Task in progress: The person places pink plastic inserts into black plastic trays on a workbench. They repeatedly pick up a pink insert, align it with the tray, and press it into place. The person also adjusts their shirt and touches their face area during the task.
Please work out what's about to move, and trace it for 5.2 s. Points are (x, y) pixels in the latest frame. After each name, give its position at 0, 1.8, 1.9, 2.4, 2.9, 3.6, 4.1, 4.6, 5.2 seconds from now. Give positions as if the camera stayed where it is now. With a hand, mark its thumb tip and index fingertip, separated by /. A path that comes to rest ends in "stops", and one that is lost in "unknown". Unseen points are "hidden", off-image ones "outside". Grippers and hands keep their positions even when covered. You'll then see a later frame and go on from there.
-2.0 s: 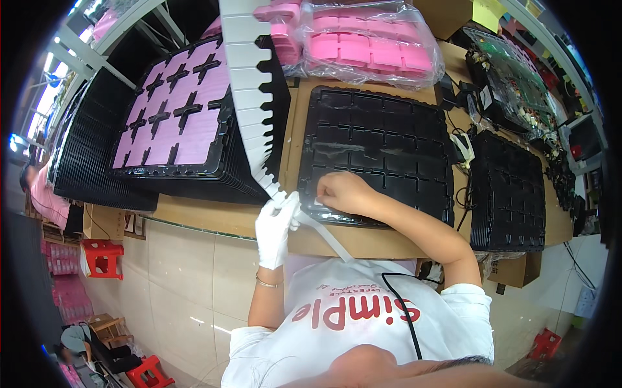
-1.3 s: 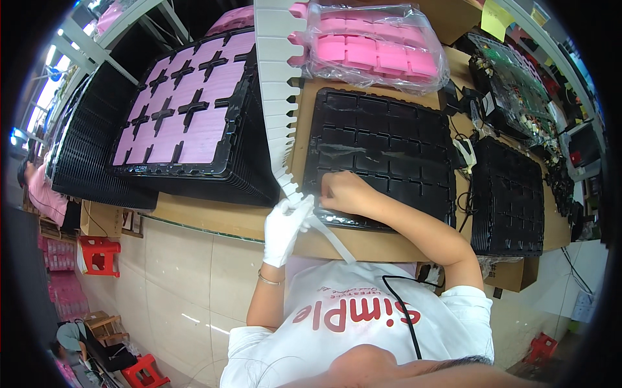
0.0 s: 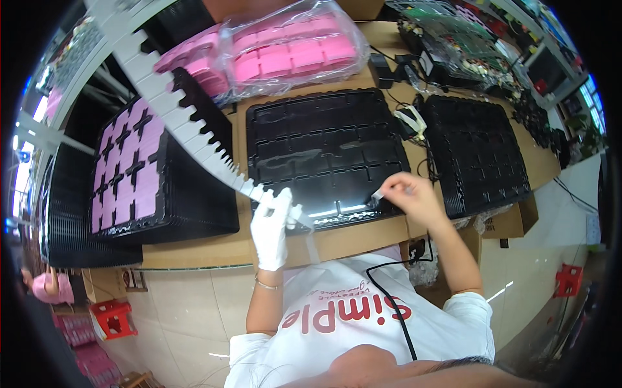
long white notched adhesive tab strip: (199, 145) (215, 143) (216, 143) (218, 142) (219, 142) (217, 141) (194, 129) stops
small white adhesive tab: (377, 196) (395, 189) (396, 188) (394, 188) (406, 207) hidden hidden hidden hidden
left hand: (287, 197)/(284, 190) (294, 202)/(288, 192) (294, 203)/(288, 193) (296, 203)/(288, 195) (296, 204)/(293, 196) (294, 278)/(296, 267) (275, 128)/(279, 134) (317, 91)/(313, 83) (232, 79)/(252, 77)
right hand: (380, 196)/(381, 195) (397, 188)/(403, 186) (397, 189)/(403, 186) (396, 188)/(402, 185) (408, 206)/(412, 204) (493, 229)/(493, 229) (311, 67)/(307, 59) (308, 54)/(311, 52) (357, 42)/(372, 43)

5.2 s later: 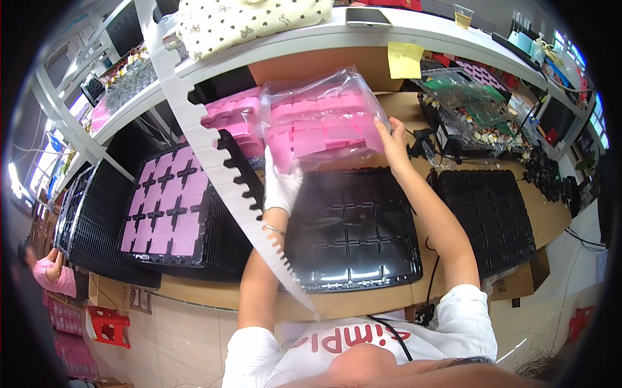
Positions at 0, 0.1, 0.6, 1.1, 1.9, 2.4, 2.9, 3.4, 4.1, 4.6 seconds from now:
black plastic tray: (352, 230) (352, 230) (352, 230) (352, 230) (352, 230) (352, 230) (352, 230) (339, 213) (167, 205) (167, 205)
pink insert sheet with cross cutouts: (323, 131) (325, 137) (345, 208) (343, 229) (343, 228) (343, 226) (343, 229) (339, 212) (165, 203) (165, 203)
left hand: (266, 151)/(282, 150) (274, 157)/(279, 162) (288, 252)/(284, 254) (284, 268)/(273, 265) (293, 167)/(289, 173) (304, 195)/(292, 183) (277, 273)/(274, 264) (264, 250)/(241, 224) (115, 231)/(101, 226) (215, 251)/(211, 230)
right hand: (375, 123)/(388, 121) (375, 137)/(371, 143) (402, 236)/(410, 220) (401, 255)/(411, 237) (385, 167)/(385, 162) (378, 190)/(382, 180) (414, 268)/(411, 249) (423, 252)/(429, 221) (407, 252)/(404, 232) (402, 255)/(395, 238)

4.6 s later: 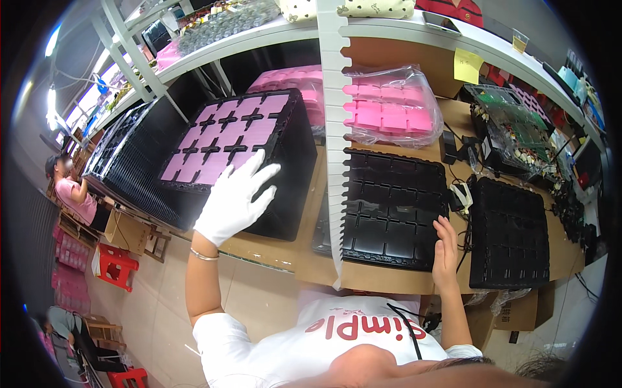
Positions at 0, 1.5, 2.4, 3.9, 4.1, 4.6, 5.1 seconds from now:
long white notched adhesive tab strip: (334, 150) (340, 165) (311, 154) (310, 152) (303, 154) (302, 144) (290, 140)
small white adhesive tab: hidden hidden hidden hidden hidden (351, 247) (428, 176)
left hand: (274, 189)/(274, 169) (330, 225)/(333, 224) (325, 220)/(324, 223) (325, 221)/(322, 224) (331, 220)/(329, 224) (343, 214)/(343, 212) (336, 218)/(334, 217)
right hand: (438, 239)/(435, 222) (347, 241)/(347, 237) (352, 160)/(353, 159) (361, 155)/(357, 151) (360, 199)/(354, 206) (361, 248)/(362, 244) (429, 175)/(433, 174)

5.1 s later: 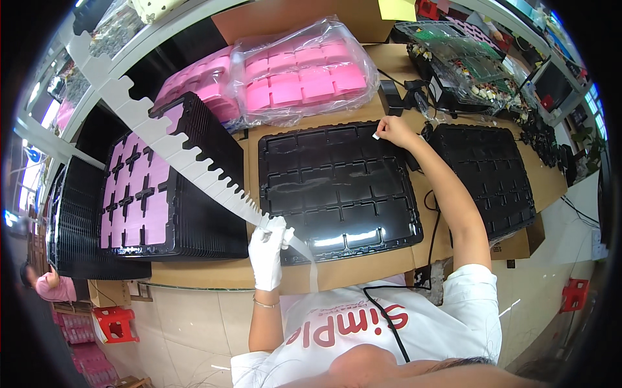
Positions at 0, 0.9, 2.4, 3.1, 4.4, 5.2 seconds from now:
long white notched adhesive tab strip: (192, 165) (197, 163) (201, 161) (213, 169) (223, 192) (256, 177)
left hand: (280, 224)/(280, 221) (283, 225)/(283, 221) (286, 226)/(285, 221) (285, 230)/(286, 225) (261, 247)/(262, 247) (293, 239)/(292, 236)
right hand: (377, 134)/(381, 132) (378, 138)/(381, 138) (377, 130)/(382, 128) (321, 221)/(314, 226) (287, 236)/(290, 230) (305, 245)/(303, 245)

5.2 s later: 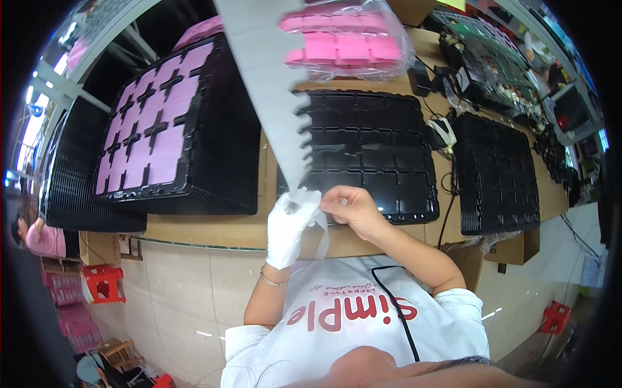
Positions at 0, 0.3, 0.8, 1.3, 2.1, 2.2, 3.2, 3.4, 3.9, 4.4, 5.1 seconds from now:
long white notched adhesive tab strip: (282, 126) (326, 118) (309, 126) (306, 118) (154, 187) (182, 148) (275, 99) stops
pink insert sheet with cross cutouts: hidden hidden hidden hidden hidden hidden (329, 43) (329, 36) (353, 64) (366, 59) (367, 97)
small white adhesive tab: hidden (354, 213) (415, 200) (414, 201) hidden hidden hidden hidden hidden hidden hidden
left hand: (313, 197)/(310, 194) (350, 189)/(346, 191) (352, 196)/(349, 197) (352, 199)/(348, 198) (307, 278)/(306, 274) (310, 274)/(308, 268) (260, 159)/(269, 183) (302, 98)/(331, 107) (280, 70)/(312, 75) (320, 86)/(349, 94) (301, 117)/(305, 121)
right hand: (323, 206)/(321, 206) (361, 219)/(363, 215) (419, 198)/(421, 196) (417, 199)/(421, 198) (457, 277)/(459, 273) (468, 263)/(470, 259) (345, 56)/(347, 53) (345, 20)/(350, 19) (402, 59)/(394, 67) (392, 43)/(381, 35) (425, 129)/(420, 125)

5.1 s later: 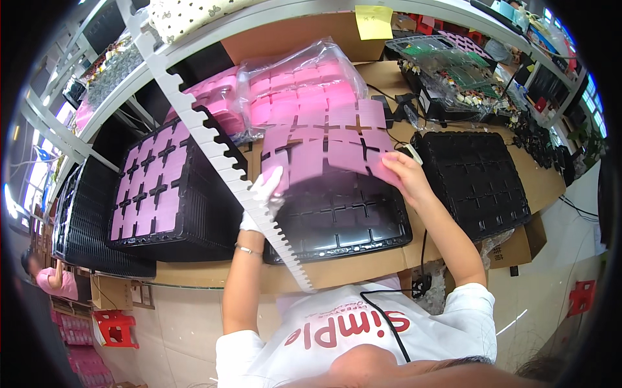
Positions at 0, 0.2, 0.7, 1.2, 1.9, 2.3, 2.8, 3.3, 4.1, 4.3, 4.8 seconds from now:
black plastic tray: (335, 197) (335, 197) (335, 197) (335, 197) (335, 197) (335, 197) (335, 197) (332, 196) (188, 159) (156, 168) (145, 183)
pink insert sheet with cross cutouts: (326, 144) (330, 174) (331, 194) (330, 194) (333, 195) (334, 195) (330, 193) (331, 195) (187, 155) (154, 167) (143, 182)
left hand: (274, 170)/(279, 173) (278, 205)/(273, 200) (282, 236)/(268, 222) (280, 228)/(268, 220) (305, 173)/(296, 159) (289, 166)/(278, 158) (284, 261)/(286, 248) (274, 241)/(267, 230) (107, 218)/(102, 208) (96, 222)/(95, 215) (201, 226)/(187, 197)
right hand: (386, 160)/(382, 157) (385, 194)/(385, 190) (388, 204)/(396, 192) (389, 212)/(396, 197) (354, 167)/(355, 154) (368, 153)/(374, 144) (398, 242)/(396, 231) (390, 209)/(392, 199) (425, 216)/(421, 189) (406, 217)/(401, 197) (384, 228)/(380, 209)

